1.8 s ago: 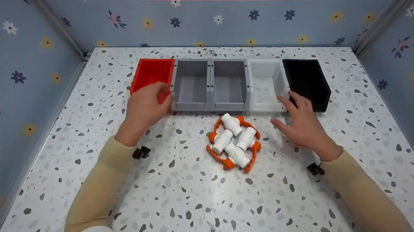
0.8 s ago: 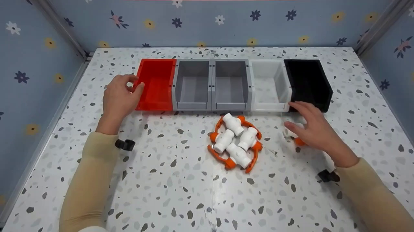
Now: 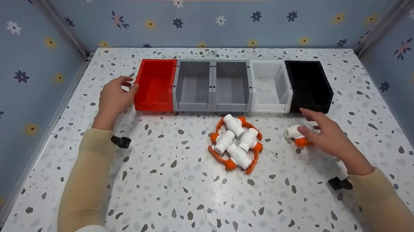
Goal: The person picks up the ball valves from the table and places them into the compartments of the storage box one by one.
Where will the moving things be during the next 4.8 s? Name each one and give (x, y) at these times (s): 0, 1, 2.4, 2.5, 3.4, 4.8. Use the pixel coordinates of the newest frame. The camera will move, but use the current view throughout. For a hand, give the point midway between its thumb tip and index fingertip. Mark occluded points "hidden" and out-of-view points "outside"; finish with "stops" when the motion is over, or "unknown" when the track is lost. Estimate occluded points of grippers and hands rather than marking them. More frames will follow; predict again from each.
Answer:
right hand: (293, 116) (291, 118) (288, 128) stops

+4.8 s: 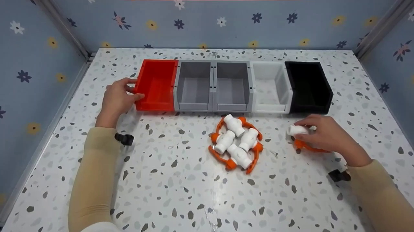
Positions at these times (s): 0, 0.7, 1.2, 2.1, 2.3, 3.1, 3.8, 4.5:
white ball valve with orange handle: (299, 131) (303, 126) (306, 119) (314, 102) (316, 97) (322, 85) (325, 77) (316, 75)
right hand: (290, 129) (294, 123) (296, 115) (305, 97) (309, 91) (317, 77) (321, 68) (313, 66)

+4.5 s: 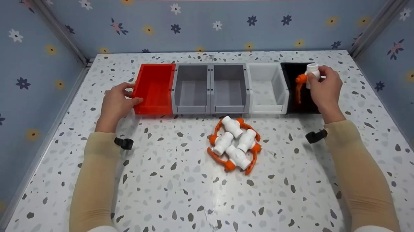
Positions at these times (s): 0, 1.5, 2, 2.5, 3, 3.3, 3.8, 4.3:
white ball valve with orange handle: (311, 75) (303, 78) (302, 78) (298, 81) (295, 82) (296, 83) (295, 83) (296, 87)
right hand: (308, 67) (299, 71) (297, 73) (293, 80) (291, 82) (291, 82) (293, 83) (294, 79)

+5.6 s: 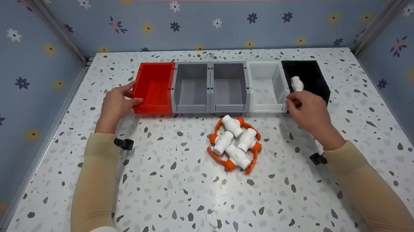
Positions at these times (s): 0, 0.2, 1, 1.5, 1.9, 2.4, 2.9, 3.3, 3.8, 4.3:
right hand: (282, 97) (277, 103) (254, 124) (244, 136) (243, 139) (246, 138) (246, 137) (247, 137) (248, 137) (252, 131)

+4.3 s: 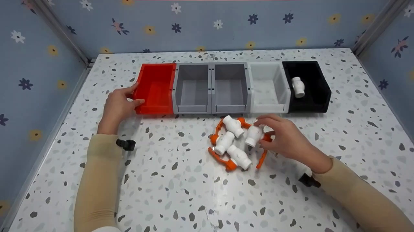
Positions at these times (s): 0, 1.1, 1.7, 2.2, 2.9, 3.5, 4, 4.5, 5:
white ball valve with orange handle: (254, 137) (265, 114) (271, 95) (273, 81) (270, 74) (264, 81) (262, 84) (260, 87) (259, 89)
right hand: (253, 131) (262, 111) (269, 92) (270, 79) (267, 71) (259, 77) (259, 80) (258, 81) (258, 84)

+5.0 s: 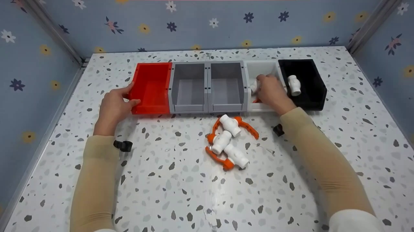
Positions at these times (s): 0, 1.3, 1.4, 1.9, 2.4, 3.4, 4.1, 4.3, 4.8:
right hand: (255, 82) (255, 84) (255, 85) (254, 92) (254, 100) (248, 117) (235, 147) (233, 156) (232, 158)

